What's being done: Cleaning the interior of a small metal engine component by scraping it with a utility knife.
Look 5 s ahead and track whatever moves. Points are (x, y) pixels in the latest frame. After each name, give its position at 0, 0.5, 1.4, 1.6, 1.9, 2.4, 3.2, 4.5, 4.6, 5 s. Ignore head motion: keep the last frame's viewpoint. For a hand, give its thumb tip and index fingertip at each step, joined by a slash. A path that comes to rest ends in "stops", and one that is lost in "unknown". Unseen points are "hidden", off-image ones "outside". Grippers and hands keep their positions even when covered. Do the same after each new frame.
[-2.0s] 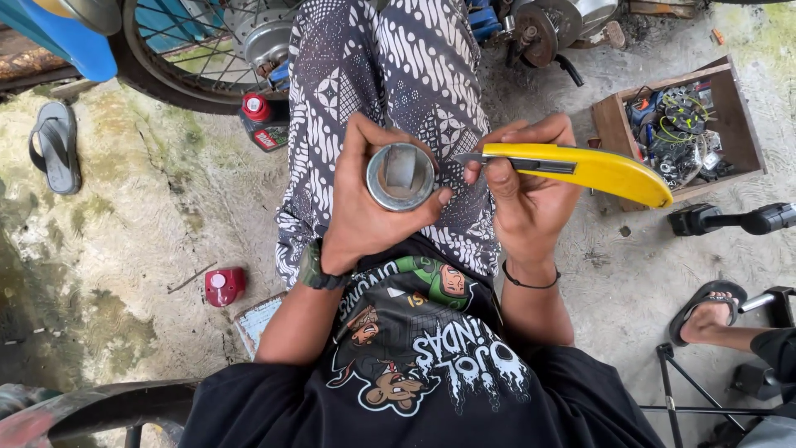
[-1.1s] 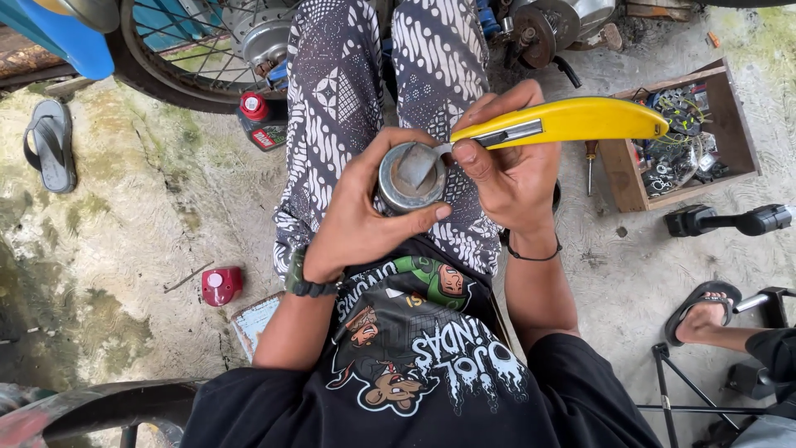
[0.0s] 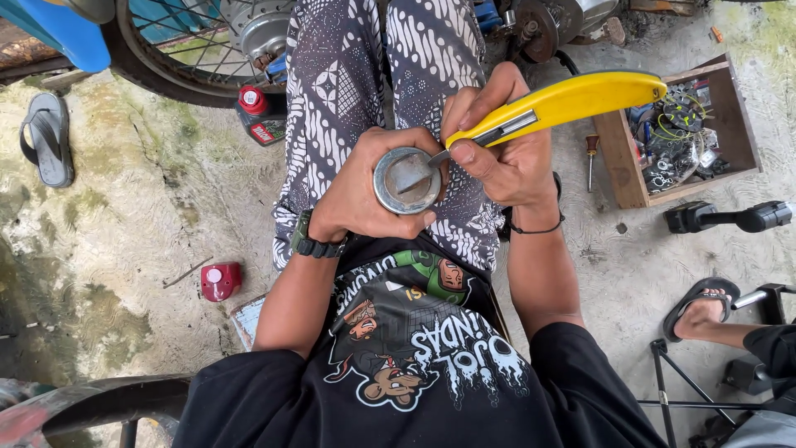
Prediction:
yellow utility knife: (553, 105) (559, 128) (561, 151) (559, 159) (558, 158) (556, 179) (565, 180) (560, 219) (557, 227) (562, 221)
left hand: (432, 222)/(433, 179) (432, 222)/(437, 180) (435, 200)/(435, 159) (433, 205)/(433, 164) (445, 205)/(440, 162) (449, 195)/(437, 153) (451, 206)/(441, 163) (449, 181)/(428, 140) (453, 178)/(428, 138) (457, 183)/(428, 141)
right hand: (448, 150)/(474, 119) (455, 159)/(484, 134) (459, 141)/(487, 133) (455, 149)/(486, 141) (458, 139)/(489, 136) (456, 143)/(488, 139) (463, 153)/(496, 148) (469, 171)/(501, 172) (464, 177)/(497, 177) (472, 174)/(504, 178)

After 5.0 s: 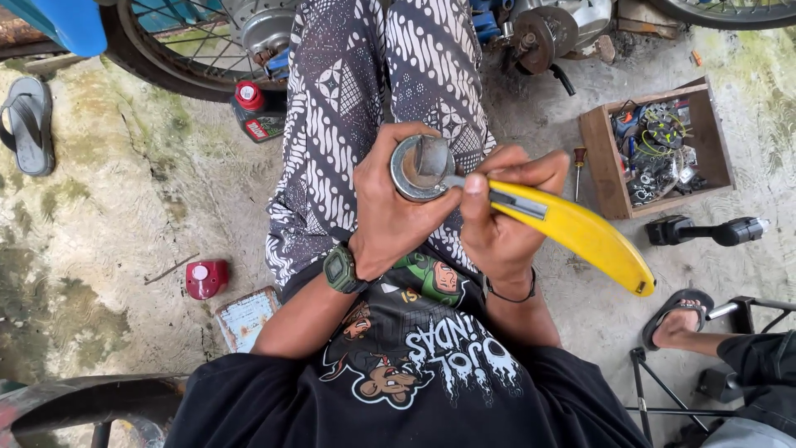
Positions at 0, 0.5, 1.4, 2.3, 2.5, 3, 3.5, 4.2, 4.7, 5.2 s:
yellow utility knife: (562, 220) (566, 215) (568, 224) (575, 225) (570, 230) (572, 228) (579, 224) (577, 236) stops
right hand: (477, 172)/(507, 177) (480, 169)/(512, 173) (480, 172)/(508, 175) (487, 172)/(517, 173) (482, 179)/(513, 180) (478, 180)/(515, 177) (485, 173)/(517, 172) (481, 188)/(515, 185) stops

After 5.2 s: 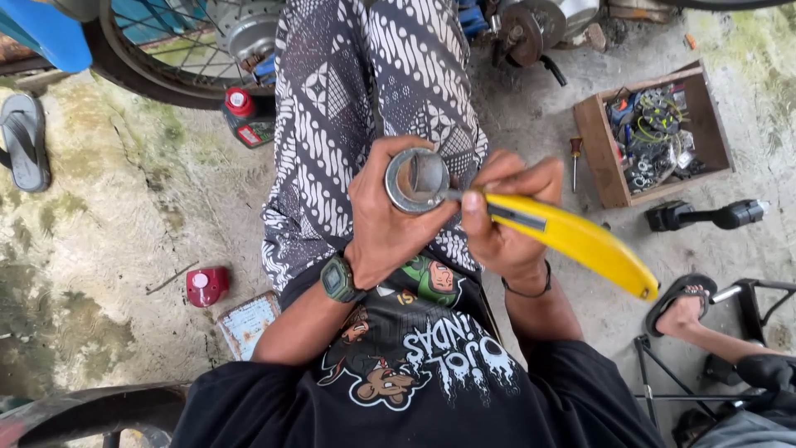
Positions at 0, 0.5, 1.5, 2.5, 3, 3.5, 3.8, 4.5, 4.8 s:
cylindrical metal engine part: (417, 180) (422, 178) (422, 180) (408, 177) (417, 184) (414, 190) (418, 196) stops
yellow utility knife: (563, 231) (633, 187) (583, 212) (551, 198) (512, 195) (500, 212) (467, 194) (470, 207) (471, 202)
left hand: (457, 188)/(425, 144) (469, 188)/(430, 141) (467, 191)/(436, 140) (444, 202)/(426, 148) (453, 211)/(444, 162) (454, 197)/(422, 154) (460, 203)/(424, 159) (450, 210)/(428, 168) (453, 211)/(432, 170)
right hand: (468, 188)/(501, 185) (563, 157)/(584, 144) (530, 196)/(540, 175) (499, 243)/(522, 157) (514, 229)/(537, 212) (478, 214)/(494, 198) (479, 193)/(506, 209) (473, 210)/(504, 216) (472, 205)/(506, 208)

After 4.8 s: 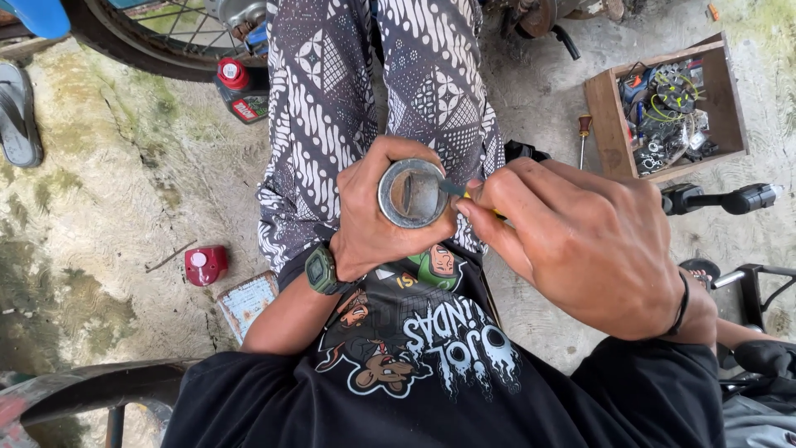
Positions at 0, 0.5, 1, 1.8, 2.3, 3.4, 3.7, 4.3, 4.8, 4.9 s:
cylindrical metal engine part: (413, 193) (414, 195) (418, 199) (422, 205) (424, 204) (430, 204) stops
yellow utility knife: (470, 195) (489, 209) (490, 204) (497, 197) (505, 197) (499, 196) (497, 200) (498, 205) (498, 191) (502, 203)
left hand: (451, 203)/(429, 159) (454, 215)/(436, 169) (456, 221)/(442, 172) (458, 227)/(446, 180) (459, 228)/(444, 182) (463, 227)/(450, 179) (461, 230)/(451, 184) (460, 231)/(451, 182) (461, 232)/(451, 185) (462, 235)/(453, 191)
right hand: (471, 199)/(508, 202) (468, 207)/(507, 203) (472, 200)/(510, 197) (472, 193)/(512, 194) (482, 191)/(516, 193) (485, 189)/(518, 183) (484, 195)/(515, 183) (487, 198)/(515, 181) (480, 191)/(518, 174) (485, 207)/(521, 183)

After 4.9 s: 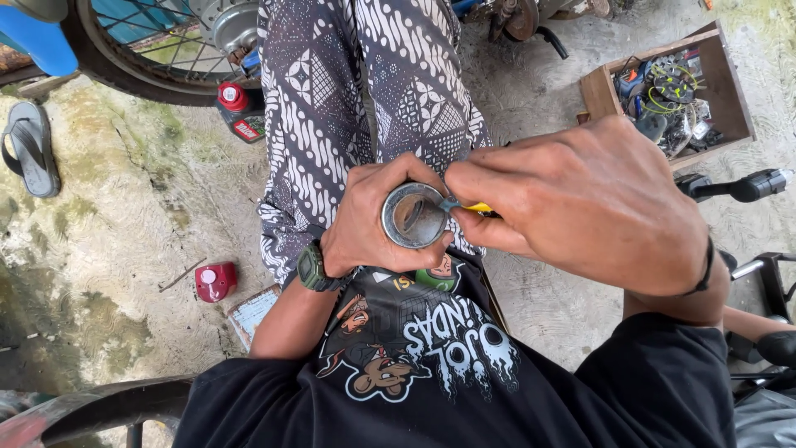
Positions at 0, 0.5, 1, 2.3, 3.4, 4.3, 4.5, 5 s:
cylindrical metal engine part: (414, 215) (413, 210) (411, 203) (417, 210) (414, 193) (413, 184) stops
yellow utility knife: (479, 208) (481, 205) (480, 210) (476, 187) (479, 196) (473, 198) stops
left hand: (447, 241)/(433, 199) (445, 236)/(434, 192) (447, 229)/(432, 179) (445, 238)/(433, 194) (449, 215)/(432, 168) (454, 201)/(422, 151) (456, 197)/(418, 151) (460, 194)/(414, 144)
right hand: (463, 213)/(495, 188) (463, 204)/(505, 194) (462, 207)/(495, 197) (454, 193)/(488, 174) (463, 198)/(506, 183) (461, 201)/(498, 183) stops

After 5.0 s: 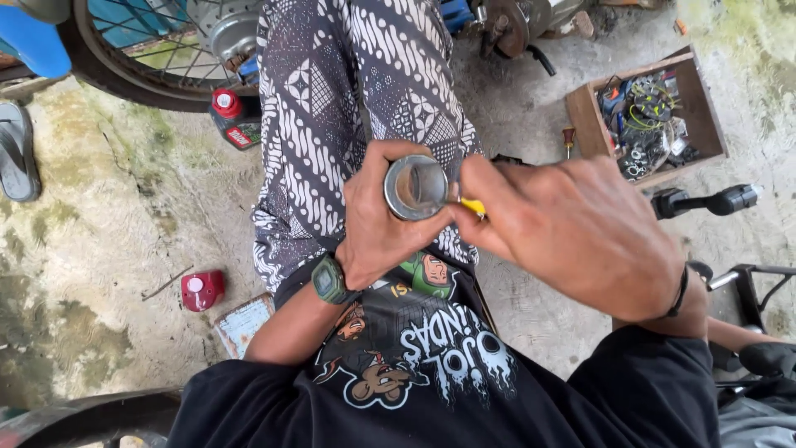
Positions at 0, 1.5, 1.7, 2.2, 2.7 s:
yellow utility knife: (473, 205) (647, 203) (649, 203) (649, 205) (646, 213)
right hand: (464, 212)/(499, 189) (457, 179)/(491, 177) stops

